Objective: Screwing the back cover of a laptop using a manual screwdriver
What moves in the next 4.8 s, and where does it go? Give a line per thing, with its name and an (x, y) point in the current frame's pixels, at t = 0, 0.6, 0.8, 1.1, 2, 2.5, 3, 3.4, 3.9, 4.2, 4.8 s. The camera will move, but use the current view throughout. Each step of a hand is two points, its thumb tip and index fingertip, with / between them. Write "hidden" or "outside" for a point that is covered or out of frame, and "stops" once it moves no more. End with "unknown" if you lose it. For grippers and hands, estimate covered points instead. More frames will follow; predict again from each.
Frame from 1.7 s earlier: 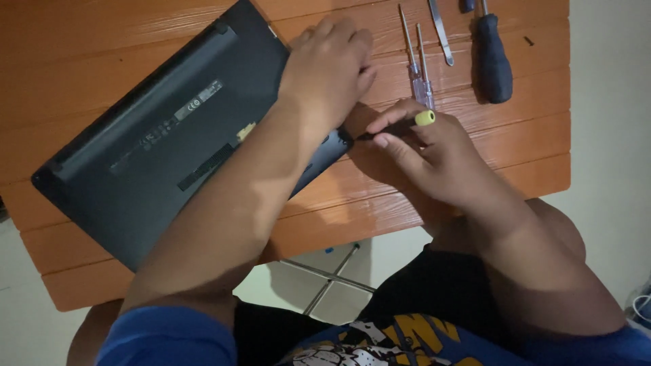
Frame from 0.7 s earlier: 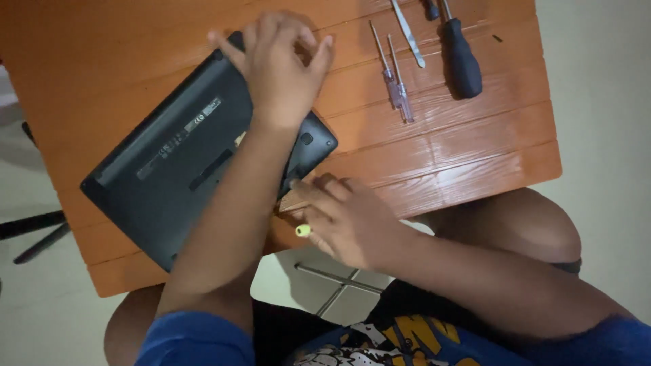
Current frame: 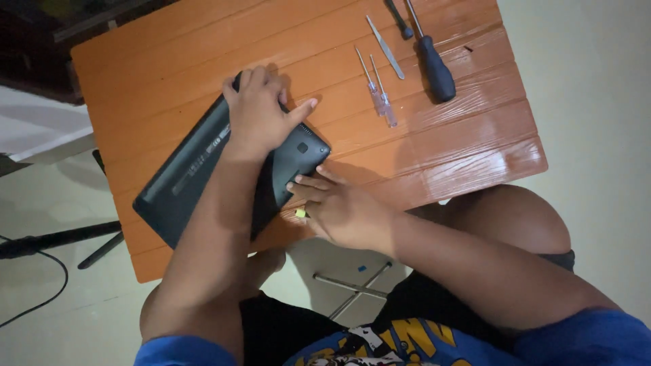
black laptop: (232, 178) (234, 199) stops
black precision screwdriver with yellow cap: (309, 216) (315, 218) (318, 201) (354, 115) (338, 129) (336, 145) (336, 141) (325, 133) (320, 137) stops
left hand: (314, 101)/(279, 107) (278, 28)/(299, 48) (276, 28)/(300, 47) (313, 39)/(325, 42) (328, 70)/(325, 73) (326, 114)/(334, 107) (321, 121)/(330, 114) (333, 137)/(332, 124) (333, 142)/(336, 132) (329, 142)/(334, 133) (332, 145)/(337, 137)
right hand: (308, 221)/(308, 214) (311, 222)/(309, 211) (320, 211)/(315, 196) (343, 115)/(339, 123) (330, 132)/(328, 131) (327, 149)/(326, 142) (324, 145)/(329, 140) (324, 140)/(335, 139) (317, 141)/(315, 138) (311, 144)/(310, 127) (314, 143)/(314, 132)

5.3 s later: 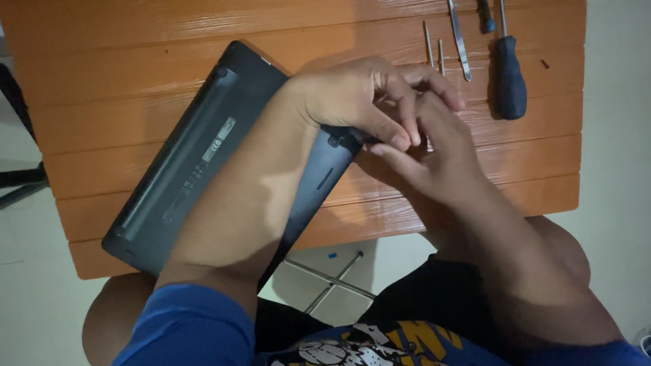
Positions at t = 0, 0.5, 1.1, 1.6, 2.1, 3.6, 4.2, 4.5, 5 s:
black precision screwdriver with yellow cap: (387, 140) (385, 140) (386, 141) (386, 141) (384, 139) (384, 142) (384, 142) (385, 139) (383, 161)
left hand: (407, 152)/(415, 146) (409, 154)/(418, 147) (408, 153)/(419, 147) (407, 152)/(419, 147) (407, 152)/(416, 146) (408, 149)/(418, 146) (409, 150)/(418, 146) (409, 146)/(427, 140) outside
right hand: (369, 145)/(377, 115) (386, 142)/(381, 140) (371, 147)/(380, 124) (374, 142)/(373, 135) (372, 142)/(377, 119) (374, 146)/(374, 131) (368, 148)/(373, 123) (374, 141)/(374, 134) (386, 160)/(362, 139)

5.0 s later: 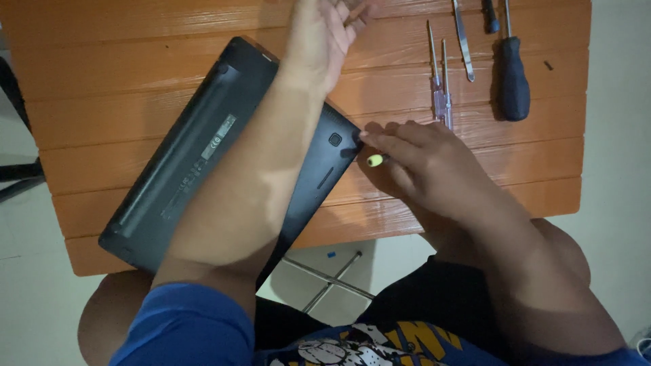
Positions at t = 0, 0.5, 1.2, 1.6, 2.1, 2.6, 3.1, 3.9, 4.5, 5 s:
black precision screwdriver with yellow cap: (386, 159) (382, 159) (433, 121) (379, 170) (380, 160) (417, 116) (404, 127) (398, 136) stops
right hand: (389, 158)/(365, 136) (378, 160)/(365, 142) (421, 129)/(423, 128) (375, 171)/(366, 147) (378, 167)/(374, 156) (419, 107)/(397, 132) (404, 122)/(388, 130) (393, 140)/(378, 136) (385, 143)/(386, 131) (376, 139)/(385, 133)

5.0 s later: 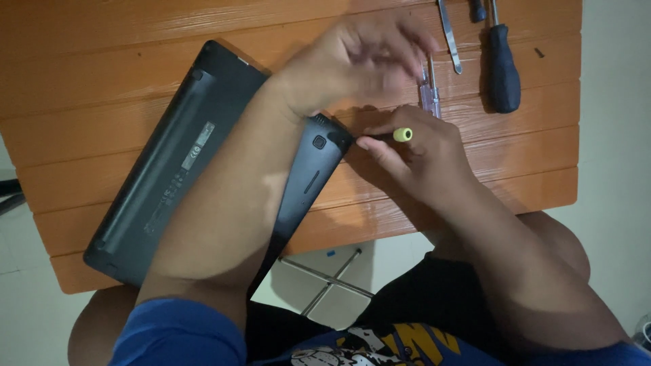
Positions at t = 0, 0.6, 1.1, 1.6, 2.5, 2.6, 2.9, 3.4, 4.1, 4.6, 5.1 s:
black precision screwdriver with yellow cap: (382, 136) (378, 139) (373, 140) (382, 108) (385, 79) (392, 83) (387, 89) (397, 104) (389, 115) (388, 118) (385, 122)
left hand: (402, 82)/(412, 75) (402, 155)/(413, 147) (406, 151)/(417, 146) (435, 91)/(422, 77) (400, 17)/(433, 22) (416, 34)/(437, 33) (418, 50)/(448, 44) (423, 66)/(438, 32) (420, 104)/(431, 93) (417, 113)/(422, 103) (415, 121)/(418, 109)
right hand: (361, 140)/(371, 134) (361, 137)/(361, 132) (354, 147)/(362, 111) (366, 118)/(360, 130) (378, 110)/(370, 131) (380, 111)/(370, 123) (380, 106)/(367, 109) (399, 95)/(374, 112) (378, 117)/(364, 125) (377, 122)/(364, 125) (374, 129)/(362, 126)

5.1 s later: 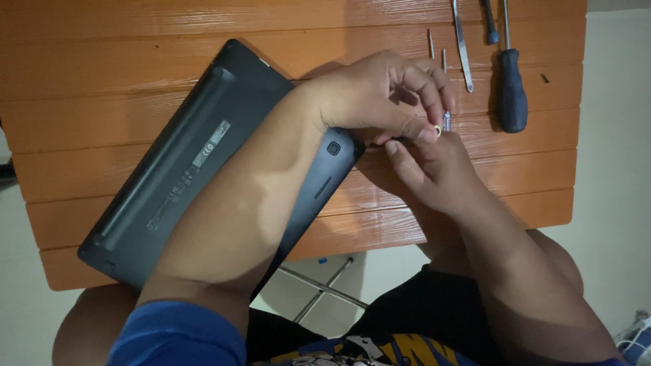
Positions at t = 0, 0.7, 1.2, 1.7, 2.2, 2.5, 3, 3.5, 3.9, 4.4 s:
black precision screwdriver with yellow cap: (403, 138) (399, 147) (397, 148) (396, 147) (396, 148) (395, 148) (396, 147) (357, 210) (332, 231) (329, 224)
left hand: (434, 140)/(437, 128) (424, 158)/(434, 151) (420, 158)/(431, 151) (421, 160)/(432, 155) (419, 158)/(431, 154) (420, 159)/(430, 154) (420, 157)/(434, 153) (424, 104)/(462, 80) (436, 59)/(475, 40) (249, 198)/(169, 127)
right hand: (391, 144)/(378, 140) (384, 150)/(377, 141) (384, 150)/(381, 140) (375, 147)/(381, 128) (373, 152)/(381, 127) (374, 146)/(383, 124) (381, 149)/(381, 135) (351, 217)/(351, 196) (322, 236)/(328, 211) (334, 228)/(336, 216)

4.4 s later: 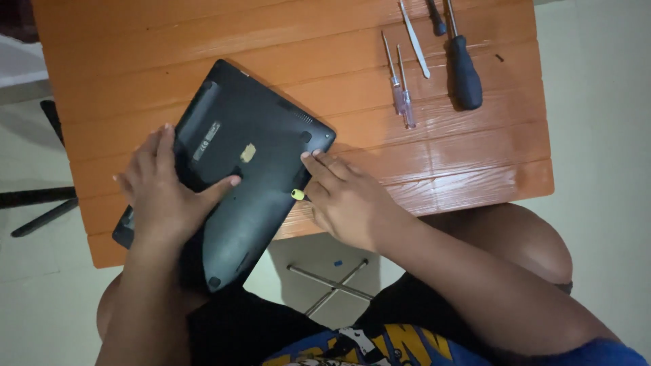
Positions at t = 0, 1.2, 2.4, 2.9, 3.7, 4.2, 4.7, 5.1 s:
black laptop: (226, 178) (252, 157) (248, 151) (247, 145) stops
black precision screwdriver with yellow cap: (308, 200) (544, 47) (311, 125) (283, 146) (276, 161) (368, 91) (362, 91) (311, 120)
left hand: (237, 179)/(173, 125) (220, 132)/(196, 107) (269, 185)/(215, 99) (272, 182)/(216, 95) (272, 177)/(218, 90) (268, 184)/(270, 154) (272, 181)/(267, 160) (272, 175)/(232, 106)
right hand: (312, 204)/(315, 194) (520, 61)/(521, 53) (306, 138)/(302, 133) (274, 157)/(277, 159) (277, 161)/(263, 154) (361, 86)/(335, 91) (356, 84)/(340, 104) (291, 129)/(292, 127)

